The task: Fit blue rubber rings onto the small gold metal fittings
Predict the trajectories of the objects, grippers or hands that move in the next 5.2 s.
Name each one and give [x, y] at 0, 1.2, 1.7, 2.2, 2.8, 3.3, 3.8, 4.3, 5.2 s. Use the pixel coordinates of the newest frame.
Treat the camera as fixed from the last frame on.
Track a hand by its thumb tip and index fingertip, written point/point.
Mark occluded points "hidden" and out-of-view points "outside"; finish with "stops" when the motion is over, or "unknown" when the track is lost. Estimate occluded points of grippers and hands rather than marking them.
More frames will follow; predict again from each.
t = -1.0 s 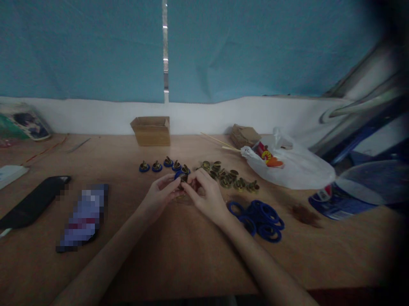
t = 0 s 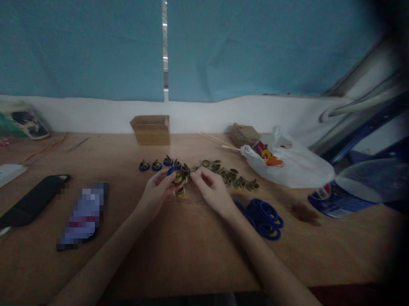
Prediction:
blue rubber ring: [173, 172] [177, 177] [186, 184] [186, 183] [185, 179] [209, 163] [272, 208] [266, 214] hidden
gold metal fitting: [179, 178] [182, 179] [179, 189] [178, 189] [179, 191] [179, 188] stops
left hand: [176, 173]/[175, 173] [185, 183]/[180, 177] [189, 196]/[189, 186] [185, 192]/[186, 182] [188, 194]/[179, 172] [189, 193]/[180, 174] [192, 196]/[184, 177] [194, 197]/[186, 178] [190, 195]/[186, 180]
right hand: [194, 173]/[199, 184] [200, 172]/[205, 183] [185, 193]/[185, 181] [184, 188]/[181, 177] [185, 181]/[183, 170] [211, 164]/[214, 152] [266, 207]/[268, 195] [269, 204]/[271, 194] [195, 176]/[196, 184]

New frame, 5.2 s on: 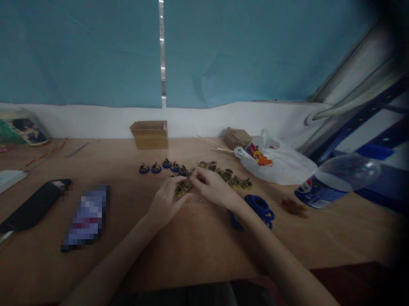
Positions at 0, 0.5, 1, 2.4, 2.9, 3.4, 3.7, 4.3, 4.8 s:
gold metal fitting: [181, 188] [170, 181] [170, 181] hidden hidden hidden hidden hidden hidden
gold metal fitting: [183, 169] [183, 169] [182, 169] [179, 175] [179, 178] [182, 181] [181, 181] [179, 174] [181, 173]
left hand: [189, 193]/[185, 178] [161, 173]/[161, 173] [164, 175]/[164, 176] [184, 184]/[186, 174] [184, 187]/[184, 176] [185, 190]/[186, 181] [184, 189]/[185, 182] [181, 186]/[178, 173] [177, 176]/[176, 171]

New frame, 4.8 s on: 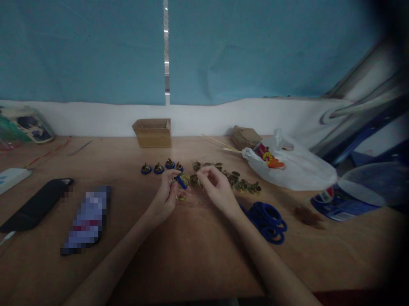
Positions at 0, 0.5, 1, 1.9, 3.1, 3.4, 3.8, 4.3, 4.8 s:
blue rubber ring: [180, 181] [183, 185] [172, 179] [174, 183] hidden hidden hidden [190, 187] [204, 169]
gold metal fitting: [185, 179] [188, 183] [193, 177] [180, 182] [172, 179] [175, 180] [177, 183] [182, 188] [177, 188]
left hand: [180, 181]/[179, 175] [182, 182]/[178, 180] [175, 177]/[174, 177] [182, 183]/[184, 180] [168, 171]/[174, 176] [172, 174]/[179, 174] [174, 175]/[183, 177] [177, 176]/[187, 185] [178, 176]/[186, 186]
right hand: [196, 174]/[198, 176] [192, 178]/[195, 185] [195, 174]/[199, 179] [186, 188]/[188, 195] [202, 188]/[208, 196] [202, 192]/[208, 198] [196, 180]/[195, 183] [188, 197]/[184, 183] [204, 175]/[206, 164]

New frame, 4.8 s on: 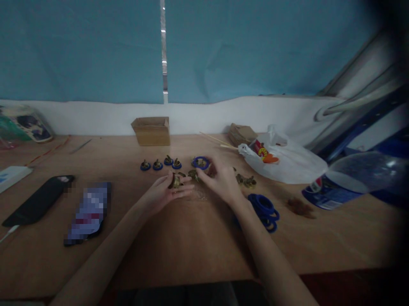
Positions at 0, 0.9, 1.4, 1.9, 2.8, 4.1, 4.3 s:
blue rubber ring: [201, 163] [264, 203] hidden hidden hidden hidden hidden
gold metal fitting: [176, 181] [189, 200] [184, 200] [181, 196] stops
blue rubber ring: [158, 167] [158, 167] [158, 167] [158, 167] [159, 174] [181, 169] [179, 169]
gold metal fitting: [157, 163] [157, 163] [157, 163] [157, 163] [156, 169] [181, 173] [180, 173]
left hand: [176, 170]/[184, 179] [196, 206]/[198, 198] [189, 204]/[196, 196] [189, 200]/[191, 191] [160, 172]/[159, 168] [181, 182]/[177, 162] [179, 179]/[178, 165]
right hand: [201, 169]/[203, 159] [260, 206]/[264, 193] [232, 198]/[229, 196] [190, 172]/[192, 178] [182, 184]/[186, 189] [186, 174]/[184, 166] [186, 175]/[183, 168]

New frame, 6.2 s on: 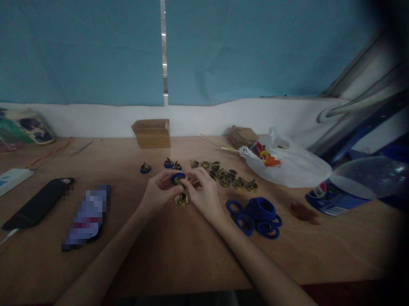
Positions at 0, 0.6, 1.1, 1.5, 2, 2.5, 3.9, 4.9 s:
gold metal fitting: [178, 181] [180, 181] [177, 172] [183, 177] [187, 177] [180, 179] stops
left hand: [183, 187]/[180, 173] [184, 186]/[183, 173] [179, 179]/[174, 170] [181, 180]/[177, 178] [174, 173]/[167, 170] [177, 174]/[179, 176] [176, 176]/[179, 178] [176, 172]/[179, 176]
right hand: [185, 179]/[184, 176] [187, 181]/[186, 180] [187, 175]/[188, 170] [186, 174]/[187, 180] [189, 171]/[195, 179] [182, 182]/[191, 184] [184, 181]/[191, 191] [201, 186]/[207, 195]

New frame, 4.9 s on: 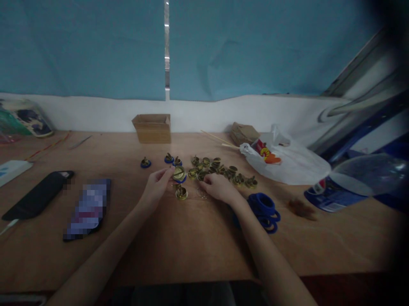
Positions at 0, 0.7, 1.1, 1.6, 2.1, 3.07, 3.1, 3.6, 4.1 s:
blue rubber ring: [180, 179] [180, 179] [189, 177] [189, 182] [189, 184] [278, 191] [277, 194] [270, 201] [266, 200]
gold metal fitting: [178, 173] [179, 174] [182, 175] [177, 172] [163, 163] [171, 170] stops
left hand: [177, 166]/[180, 171] [177, 166]/[181, 171] [178, 169]/[184, 171] [175, 165]/[183, 171] [159, 158]/[169, 163] [169, 163]/[170, 164] [169, 163]/[170, 164] [169, 164]/[169, 164] [170, 165]/[166, 164]
right hand: [201, 182]/[207, 190] [200, 175]/[202, 182] [187, 185]/[185, 171] [203, 169]/[199, 167] [192, 186]/[190, 187] [281, 197]/[285, 190] [279, 199]/[283, 191] [273, 205]/[275, 196] [272, 203]/[276, 193]

